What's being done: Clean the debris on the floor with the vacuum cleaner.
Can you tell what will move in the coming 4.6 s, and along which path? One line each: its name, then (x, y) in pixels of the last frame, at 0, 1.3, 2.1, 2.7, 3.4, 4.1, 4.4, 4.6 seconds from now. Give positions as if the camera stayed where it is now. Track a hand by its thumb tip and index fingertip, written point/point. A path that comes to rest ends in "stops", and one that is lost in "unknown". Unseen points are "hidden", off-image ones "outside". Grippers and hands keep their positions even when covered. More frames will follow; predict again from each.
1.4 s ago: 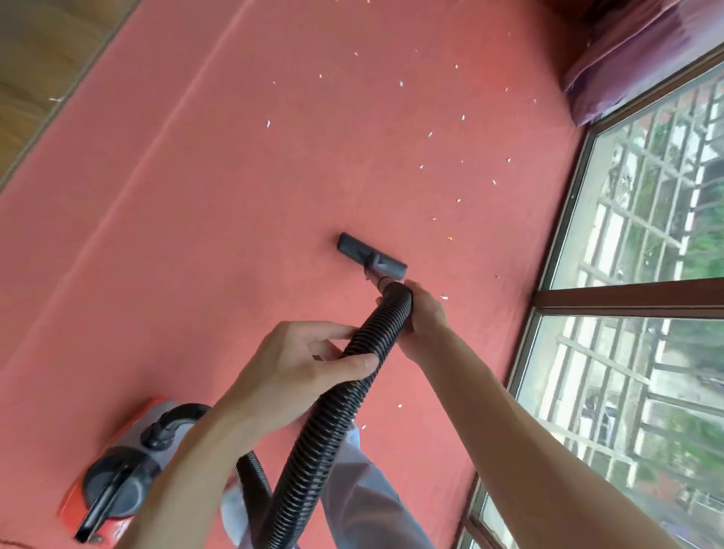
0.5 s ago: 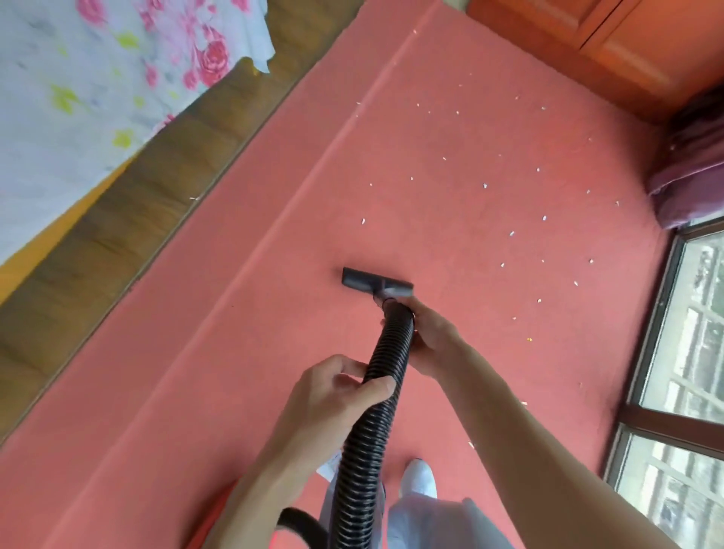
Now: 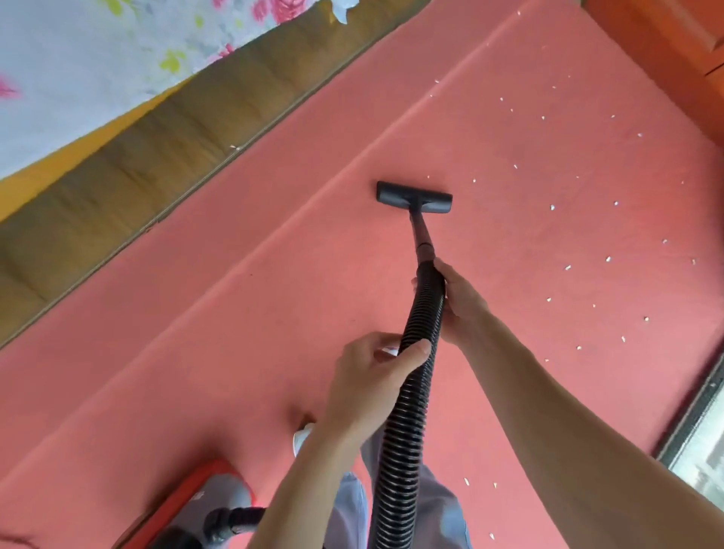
black vacuum hose with floor nozzle: (425, 311) outside hidden outside outside outside outside outside
left hand: (435, 344)/(421, 345) outside unknown
right hand: (428, 261)/(417, 275) outside outside outside outside outside outside outside

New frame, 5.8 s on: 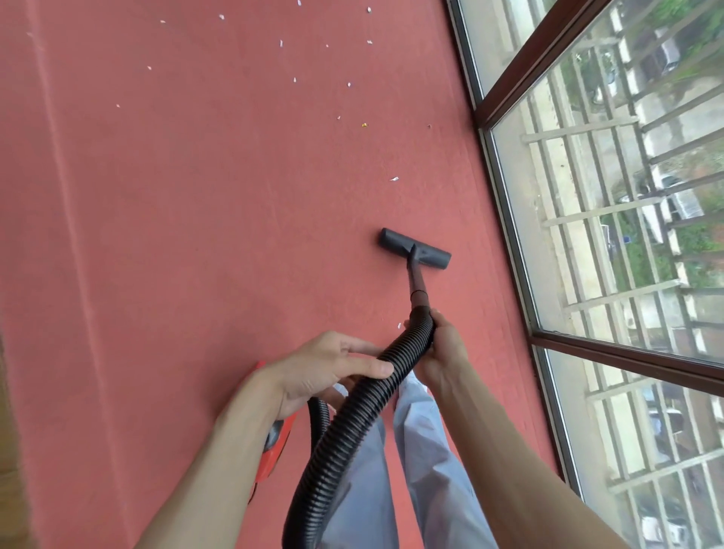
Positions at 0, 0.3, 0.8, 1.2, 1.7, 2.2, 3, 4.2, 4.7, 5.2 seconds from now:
black vacuum hose with floor nozzle: (407, 345) (403, 361) (392, 375) (374, 418) (373, 361) (401, 290) (416, 117) (377, 21) (354, 65) (416, 66)
left hand: (391, 374)/(403, 366) (378, 393)/(393, 392) (364, 417)/(372, 421) (341, 467)/(344, 473) (337, 411)/(348, 419) (393, 301)/(396, 320) (414, 82)/(419, 116) outside/(364, 10) (329, 46)/(341, 71) (428, 35)/(420, 77)
right hand: (422, 308)/(413, 317) (420, 321)/(411, 326) (406, 338)/(399, 345) (390, 373)/(388, 381) (399, 316)/(392, 332) (407, 253)/(403, 272) (421, 113)/(411, 140) (396, 17)/(384, 31) (367, 56)/(369, 73) (409, 52)/(414, 80)

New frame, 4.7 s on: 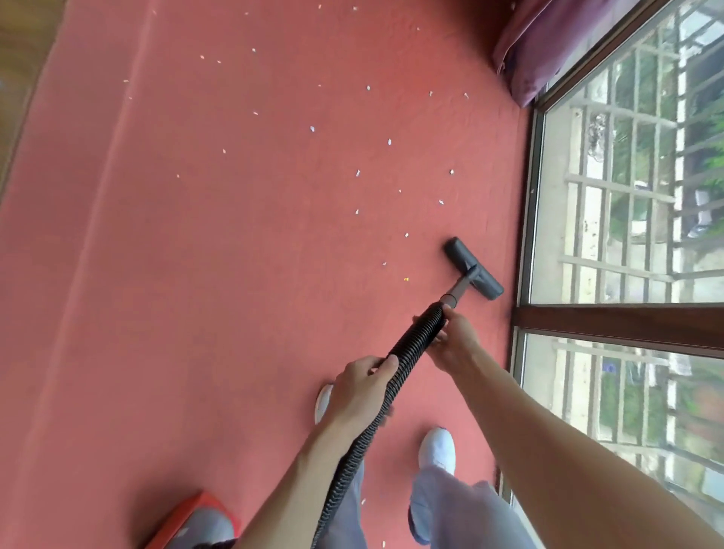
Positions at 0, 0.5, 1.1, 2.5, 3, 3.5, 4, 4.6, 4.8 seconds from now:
black vacuum hose with floor nozzle: (416, 340) (479, 414) (485, 524) (421, 448) (424, 444) (409, 409) (408, 384) (388, 365) (371, 358)
left hand: (397, 359)/(399, 379) (506, 474)/(481, 497) outside (434, 512)/(424, 540) (432, 518)/(417, 519) (410, 469)/(407, 494) (414, 435)/(403, 457) (396, 426)/(387, 426) (381, 407)/(377, 418)
right hand: (433, 308)/(429, 316) (477, 358)/(471, 365) (458, 456)/(461, 464) (411, 385)/(410, 394) (419, 378)/(410, 393) (405, 352)/(401, 362) (405, 344)/(405, 352) (385, 315)/(386, 329) (359, 311)/(368, 328)

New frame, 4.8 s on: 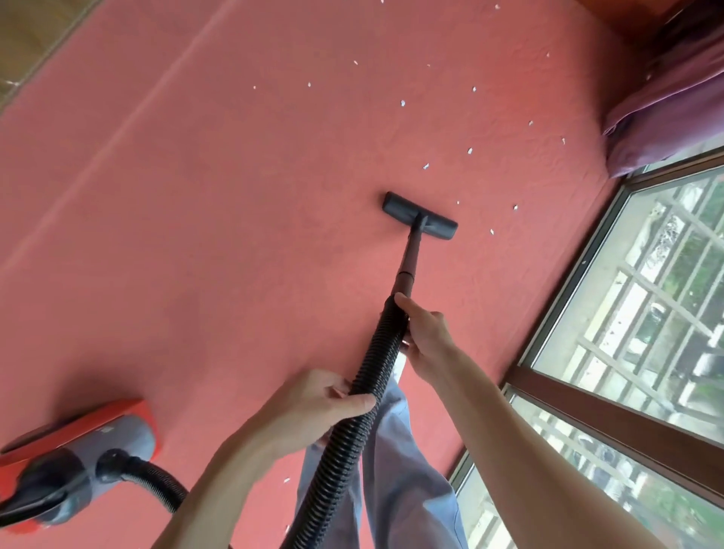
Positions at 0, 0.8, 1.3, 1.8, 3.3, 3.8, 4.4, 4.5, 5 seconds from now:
black vacuum hose with floor nozzle: (384, 345) (417, 256) (500, 198) (585, 140) (501, 301) (551, 289) (579, 241) (564, 233) (649, 79)
left hand: (380, 401)/(368, 409) (418, 287)/(407, 289) (490, 222)/(503, 205) (679, 55)/(633, 108) (519, 311)/(512, 332) (586, 282)/(576, 301) (624, 245)/(612, 251) (591, 236)/(584, 249) outside/(651, 133)
right hand: (389, 293)/(385, 316) (426, 212)/(421, 231) (521, 157)/(498, 173) (635, 28)/(562, 90) (506, 261)/(489, 270) (552, 258)/(534, 263) (577, 212)/(553, 227) (568, 207)/(546, 228) (645, 30)/(606, 78)

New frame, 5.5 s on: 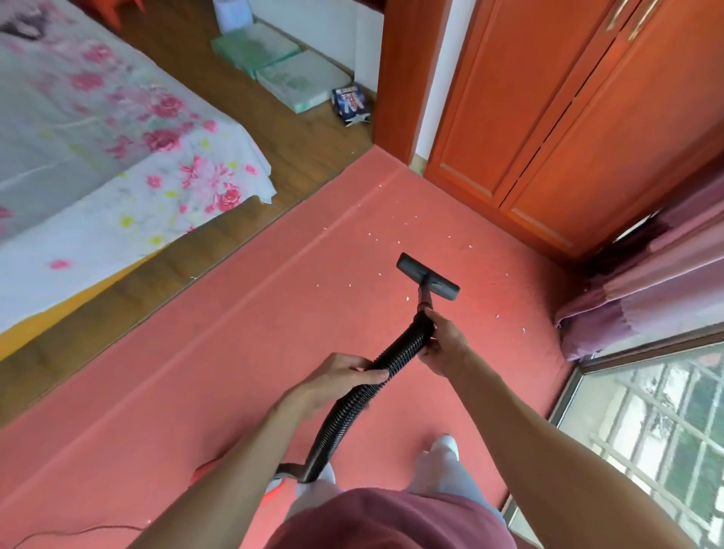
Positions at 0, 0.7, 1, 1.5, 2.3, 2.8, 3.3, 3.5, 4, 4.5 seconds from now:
black vacuum hose with floor nozzle: (404, 348) (524, 285) (521, 293) (484, 341) (465, 356) (454, 343) (441, 336) (436, 332) (437, 286) (420, 289)
left hand: (389, 376)/(384, 382) (530, 306)/(518, 307) (523, 310)/(508, 323) (489, 339)/(483, 357) (471, 349)/(468, 365) (457, 336)/(457, 352) (442, 326)/(439, 344) (436, 325)/(436, 338) (439, 275)/(441, 283) (422, 283)/(425, 292)
right hand: (418, 314)/(417, 327) (534, 260)/(534, 273) (523, 269)/(528, 280) (484, 325)/(489, 333) (462, 338)/(469, 347) (450, 324)/(459, 334) (441, 321)/(448, 331) (433, 317)/(438, 326) (429, 273)/(433, 281) (406, 272)/(412, 281)

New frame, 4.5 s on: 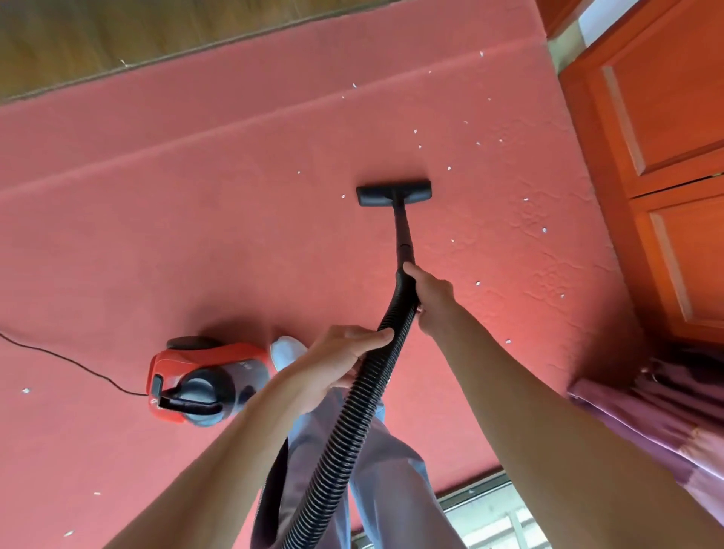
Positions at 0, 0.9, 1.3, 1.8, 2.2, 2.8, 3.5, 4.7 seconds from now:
black vacuum hose with floor nozzle: (396, 320) (323, 279) (273, 270) (252, 256) (209, 257) (86, 137) outside (250, 60)
left hand: (395, 334)/(393, 347) (304, 306)/(313, 320) (242, 290)/(258, 310) (188, 268)/(214, 293) (167, 282)/(179, 318) outside outside/(157, 3) (214, 28)/(232, 65)
right hand: (397, 264)/(402, 279) (320, 229)/(334, 241) (277, 232)/(287, 243) (262, 219)/(279, 236) (218, 222)/(237, 239) (189, 53)/(209, 91) outside (273, 45)/(279, 68)

